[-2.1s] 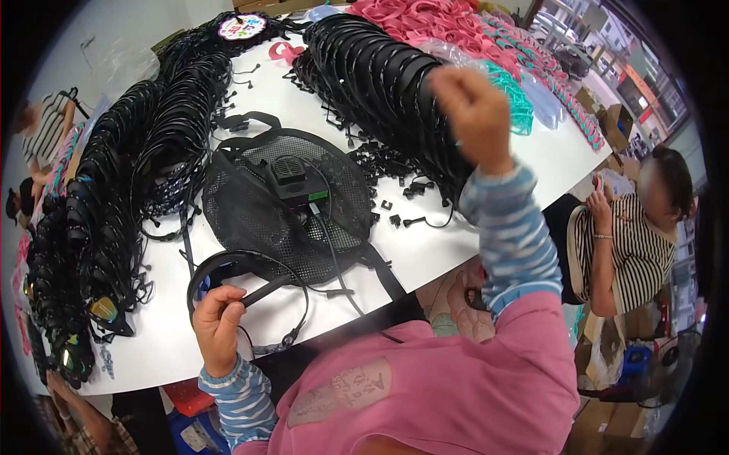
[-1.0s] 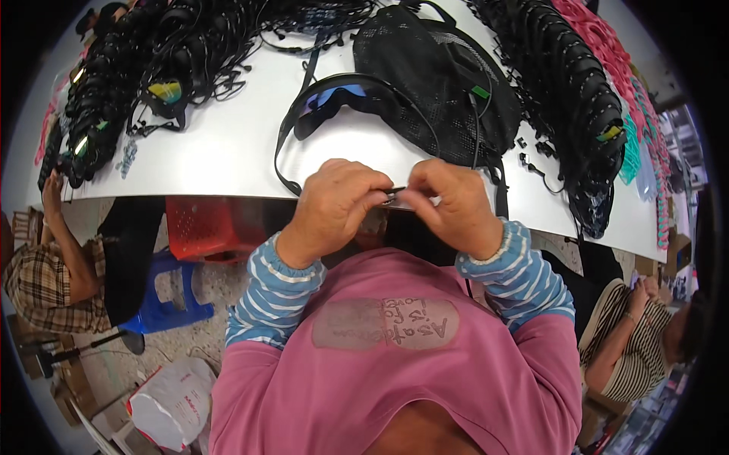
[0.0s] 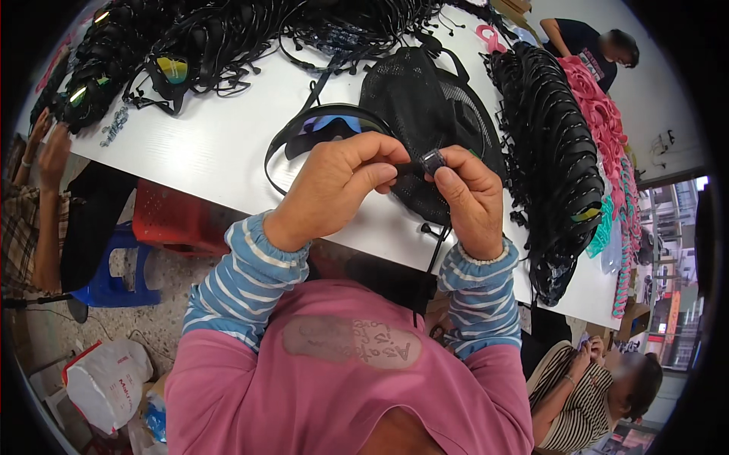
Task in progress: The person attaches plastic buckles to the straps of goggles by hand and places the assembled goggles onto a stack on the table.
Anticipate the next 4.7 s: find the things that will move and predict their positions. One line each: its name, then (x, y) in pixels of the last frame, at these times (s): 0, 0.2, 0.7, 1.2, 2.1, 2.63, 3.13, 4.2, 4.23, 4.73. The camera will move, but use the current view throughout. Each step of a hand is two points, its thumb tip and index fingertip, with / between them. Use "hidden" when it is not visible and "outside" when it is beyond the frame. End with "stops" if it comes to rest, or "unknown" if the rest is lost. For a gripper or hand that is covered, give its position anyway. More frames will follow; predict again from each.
black goggles with mirrored lens: (333, 123) (366, 144) (490, 235) (476, 229) (474, 237) (469, 237) (506, 245) (522, 234) stops
translucent gray plastic buckle: (432, 162) (479, 192) (568, 250) (546, 272) (535, 275) (531, 261) (535, 268) (540, 263) stops
left hand: (389, 174)/(401, 167) (427, 190)/(435, 186) (429, 169)/(462, 149) (514, 264)/(524, 261) (528, 266)/(532, 264) (529, 268)/(524, 259) (536, 275)/(533, 276) (529, 249)/(529, 253) (528, 248)/(528, 253) (526, 243)/(525, 254)
right hand: (437, 170)/(429, 158) (481, 197)/(473, 186) (570, 259)/(566, 237) (555, 276)/(553, 254) (545, 278)/(546, 263) (531, 265)/(538, 257) (541, 272)/(546, 267) (544, 263)/(547, 259) stops

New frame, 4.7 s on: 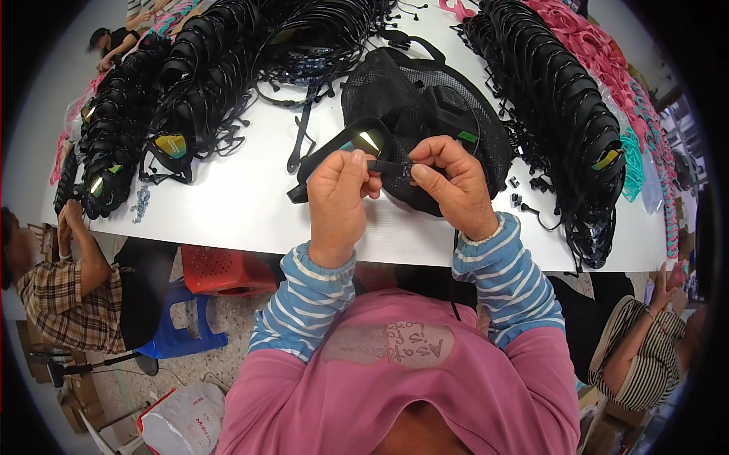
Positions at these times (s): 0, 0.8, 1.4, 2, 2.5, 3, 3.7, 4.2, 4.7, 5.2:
black goggles with mirrored lens: (345, 147) (342, 168) (413, 185) (392, 178) (332, 190) (313, 181) (322, 180) (312, 178) (320, 176) (407, 188)
small black plastic clip: hidden hidden hidden (526, 186) (455, 175) (394, 189) (404, 187) (404, 192) (403, 198) hidden
left hand: (354, 152)/(373, 166) (374, 174)/(381, 186) (303, 183)/(325, 174) (307, 133)/(325, 128) (398, 190)/(396, 197) (374, 200)/(375, 209) (393, 198)/(392, 180) (396, 203)/(391, 189) (405, 211)/(393, 194) (410, 223)/(411, 202)
right hand: (415, 172)/(413, 160) (413, 187)/(410, 169) (433, 262)/(429, 249) (532, 193)/(527, 178) (458, 192)/(452, 163) (398, 205)/(387, 180) (408, 194)/(405, 179) (403, 185)/(402, 186) (413, 183)/(405, 188) (421, 222)/(423, 212)

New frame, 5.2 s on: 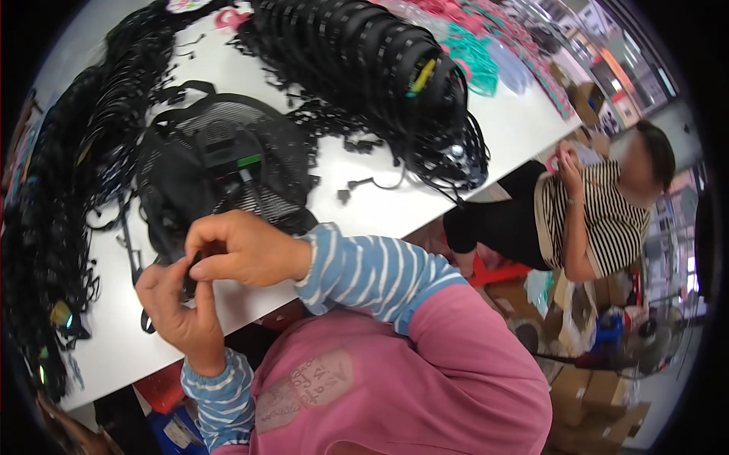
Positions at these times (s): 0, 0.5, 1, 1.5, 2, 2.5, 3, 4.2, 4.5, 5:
black goggles with mirrored lens: (171, 253) (176, 246) (167, 263) (121, 293) (113, 298) (110, 313) (122, 301) (111, 306) (102, 312) (128, 300)
small black plastic clip: hidden hidden hidden (163, 287) (155, 291) (157, 295) (160, 300) (145, 280) hidden hidden
left hand: (201, 277)/(181, 262) (165, 291)/(181, 279) (165, 299)/(160, 282) (152, 294)/(151, 287) (147, 303)/(146, 299) (151, 314)/(150, 312) (165, 315)/(148, 302) (150, 302)/(140, 281) (151, 303)/(129, 291) (179, 286)/(149, 275)
right hand: (198, 275)/(197, 264) (200, 294)/(204, 288) (186, 305)/(185, 295) (175, 284)/(161, 281) (167, 284)/(152, 286) (170, 292)/(158, 300) (174, 296)/(163, 299) (156, 278)/(145, 280) (156, 274)/(135, 250) (171, 266)/(163, 262)

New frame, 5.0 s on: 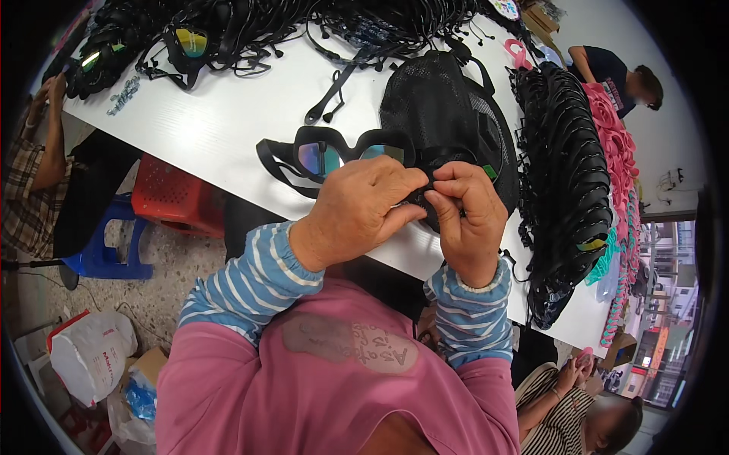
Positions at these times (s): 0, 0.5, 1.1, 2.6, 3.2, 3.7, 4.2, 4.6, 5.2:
black goggles with mirrored lens: (351, 154) (329, 153) (373, 163) (288, 133) (286, 146) (377, 166) (619, 300) (605, 305) (593, 339)
left hand: (412, 210)/(419, 178) (409, 187)/(410, 164) (322, 37)/(382, 39) (346, 132)/(365, 141) (239, 158)/(263, 176) (310, 204)/(332, 211) (533, 324)/(534, 329) (550, 342)/(549, 338) (564, 343)/(577, 333)
right hand: (429, 194)/(440, 189) (454, 182)/(464, 163) (409, 138)/(425, 81) (375, 188)/(381, 172) (403, 164)/(418, 158) (430, 197)/(443, 175) (611, 338)/(618, 349) (595, 340)/(597, 354) (613, 347)/(615, 346)

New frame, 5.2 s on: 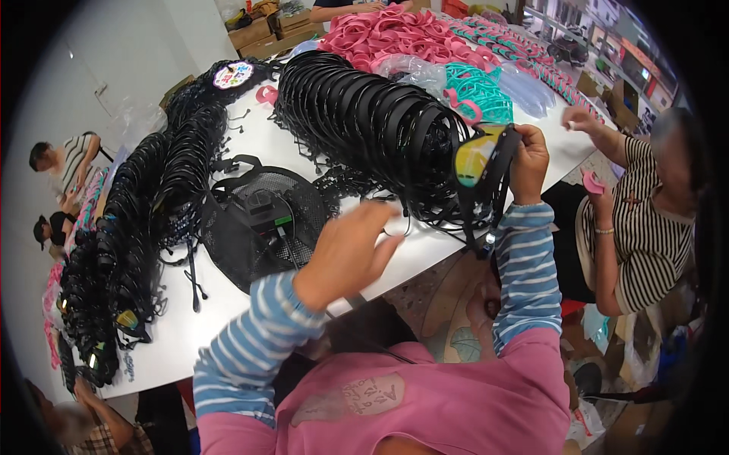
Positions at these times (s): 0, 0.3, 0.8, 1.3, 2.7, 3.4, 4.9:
black goggles with mirrored lens: (483, 163) (470, 136) (426, 128) (404, 135) hidden hidden hidden
left hand: (394, 240)/(394, 217) (405, 161)/(396, 138) (380, 128)/(370, 118) (366, 129)/(357, 121) (190, 247)/(182, 240) (126, 260)/(129, 259) (186, 319)/(181, 316)
right hand: (512, 134)/(513, 129) (482, 111)/(480, 106) (437, 111)/(438, 108) (423, 115)/(431, 116) (312, 153)/(314, 150) (166, 280)/(162, 261) (191, 317)/(181, 306)

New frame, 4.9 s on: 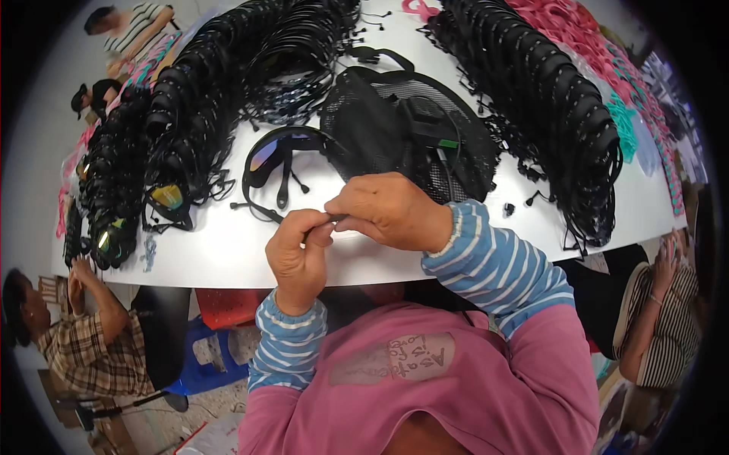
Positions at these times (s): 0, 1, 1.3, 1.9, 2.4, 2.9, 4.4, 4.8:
black goggles with mirrored lens: (285, 146) (292, 150) (271, 151) (267, 158) (282, 151) (300, 148) (317, 157) (289, 154)
left hand: (325, 224)/(321, 219) (342, 233)/(336, 224) (341, 224)/(330, 217) (330, 211)/(331, 219) (337, 242)/(336, 243) (300, 237)/(315, 235) (435, 246)/(436, 236) (430, 233)/(433, 223)
right hand: (343, 227)/(338, 207) (362, 222)/(351, 211) (357, 207)/(346, 200) (347, 208)/(351, 214) (343, 214)/(354, 224) (352, 219)/(355, 214) (613, 68)/(624, 65) (510, 199)/(490, 186)

